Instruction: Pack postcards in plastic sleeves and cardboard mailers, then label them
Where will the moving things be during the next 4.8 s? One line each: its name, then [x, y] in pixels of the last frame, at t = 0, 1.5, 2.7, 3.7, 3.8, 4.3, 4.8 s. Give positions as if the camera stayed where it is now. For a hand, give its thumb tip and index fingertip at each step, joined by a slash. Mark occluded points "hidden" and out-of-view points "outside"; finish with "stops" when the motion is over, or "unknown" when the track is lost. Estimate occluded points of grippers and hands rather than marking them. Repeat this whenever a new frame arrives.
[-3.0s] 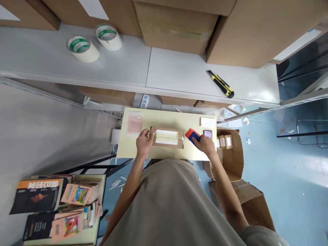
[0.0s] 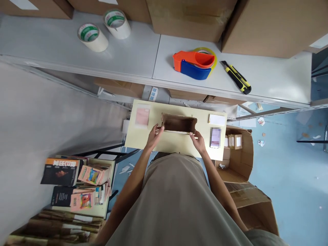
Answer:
pink postcard in plastic sleeve: [142, 116] [142, 117] [157, 117] [181, 125] [182, 125] [175, 125] [174, 123]
left hand: [162, 126]/[159, 123] [137, 124]/[137, 120] [145, 121]/[148, 118] [173, 126]/[179, 123] [173, 126]/[180, 123] [161, 128]/[166, 120] [164, 128]/[165, 119]
right hand: [191, 132]/[191, 131] [144, 123]/[146, 119] [161, 126]/[164, 126] [191, 128]/[192, 120] [191, 128]/[192, 121] [198, 128]/[198, 123] [189, 129]/[186, 123]

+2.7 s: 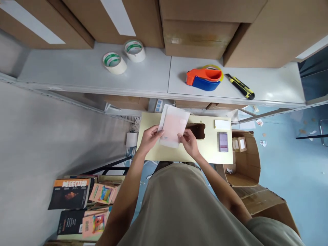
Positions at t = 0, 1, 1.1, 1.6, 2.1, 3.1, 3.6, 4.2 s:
pink postcard in plastic sleeve: [173, 126] [192, 132] [193, 131] [187, 132] [186, 130] [186, 130] hidden hidden
left hand: [164, 130]/[164, 128] [185, 133]/[191, 130] [185, 133]/[191, 130] [174, 136]/[178, 128] [176, 136]/[177, 128] [177, 134]/[178, 126] [182, 141]/[180, 131] [177, 132]/[177, 128]
right hand: [179, 134]/[180, 134] [203, 134]/[202, 126] [203, 134]/[202, 126] [209, 133]/[208, 129] [199, 135]/[196, 129] [201, 120]/[201, 122] [202, 128]/[200, 128] [200, 133]/[199, 131]

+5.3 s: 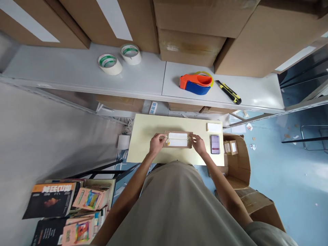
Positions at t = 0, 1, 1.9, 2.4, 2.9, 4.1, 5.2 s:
orange and blue tape dispenser: [196, 83] [192, 120] [174, 148] [169, 154] [169, 155] [164, 139] [176, 142]
left hand: [164, 138]/[166, 136] [180, 136]/[180, 132] [160, 140]/[166, 138] [159, 144]/[162, 145] [156, 146]/[161, 149] [165, 137]/[167, 138] [169, 144]/[170, 139]
right hand: [191, 138]/[189, 136] [188, 127]/[191, 123] [171, 155]/[176, 148] [167, 160]/[174, 155] [163, 157]/[174, 156] [155, 141]/[168, 145] [168, 144]/[181, 145]

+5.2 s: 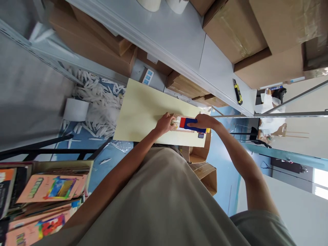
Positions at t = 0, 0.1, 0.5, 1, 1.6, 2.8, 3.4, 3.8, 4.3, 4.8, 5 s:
small brown cardboard box: [180, 124] [181, 125] [183, 125] [184, 125] [184, 125] [180, 124] [182, 122] [196, 124] [196, 124] [187, 122] [186, 122]
orange and blue tape dispenser: [194, 125] [195, 125] [194, 126] [192, 126] [208, 128] [201, 129] [198, 130] [225, 101] [220, 73] stops
left hand: [173, 125]/[175, 120] [173, 126]/[174, 120] [173, 127]/[173, 119] [174, 122]/[172, 121] [173, 122]/[170, 120] [170, 123]/[166, 120] [170, 121]/[169, 117] [224, 106]/[231, 100] [215, 97]/[222, 89] [172, 124]/[171, 120] [173, 125]/[171, 122]
right hand: [186, 126]/[198, 128] [188, 127]/[199, 129] [187, 128]/[196, 128] [189, 127]/[190, 124] [205, 130]/[206, 131] [200, 130]/[203, 130] [199, 131]/[200, 133] [225, 109]/[226, 103] [221, 82]/[224, 70] [193, 127]/[196, 122] [192, 127]/[194, 123]

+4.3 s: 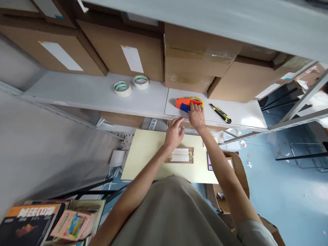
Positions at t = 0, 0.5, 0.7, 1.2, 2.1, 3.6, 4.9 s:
left hand: [182, 126]/[185, 118] [167, 158]/[167, 154] [168, 159]/[168, 155] [168, 159]/[169, 154] [165, 156]/[168, 153] [203, 147]/[204, 145] unknown
right hand: [191, 111]/[191, 101] [191, 157]/[195, 151] [190, 158]/[195, 152] [190, 158]/[195, 152] [193, 159]/[194, 158] [215, 146]/[214, 145] [211, 137]/[207, 142]

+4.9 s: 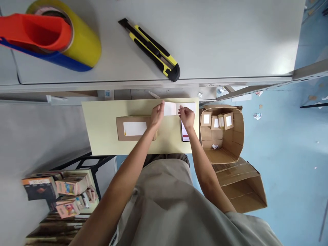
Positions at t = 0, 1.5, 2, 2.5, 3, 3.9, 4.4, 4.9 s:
white shipping label: [171, 109] [168, 109] [169, 110] [168, 108] [149, 126] [30, 189] outside outside
right hand: [180, 105]/[177, 111] [175, 101]/[175, 110] [176, 104]/[176, 111] [177, 106]/[176, 110] [164, 113]/[163, 120] [13, 192]/[42, 184] outside/[7, 197] outside

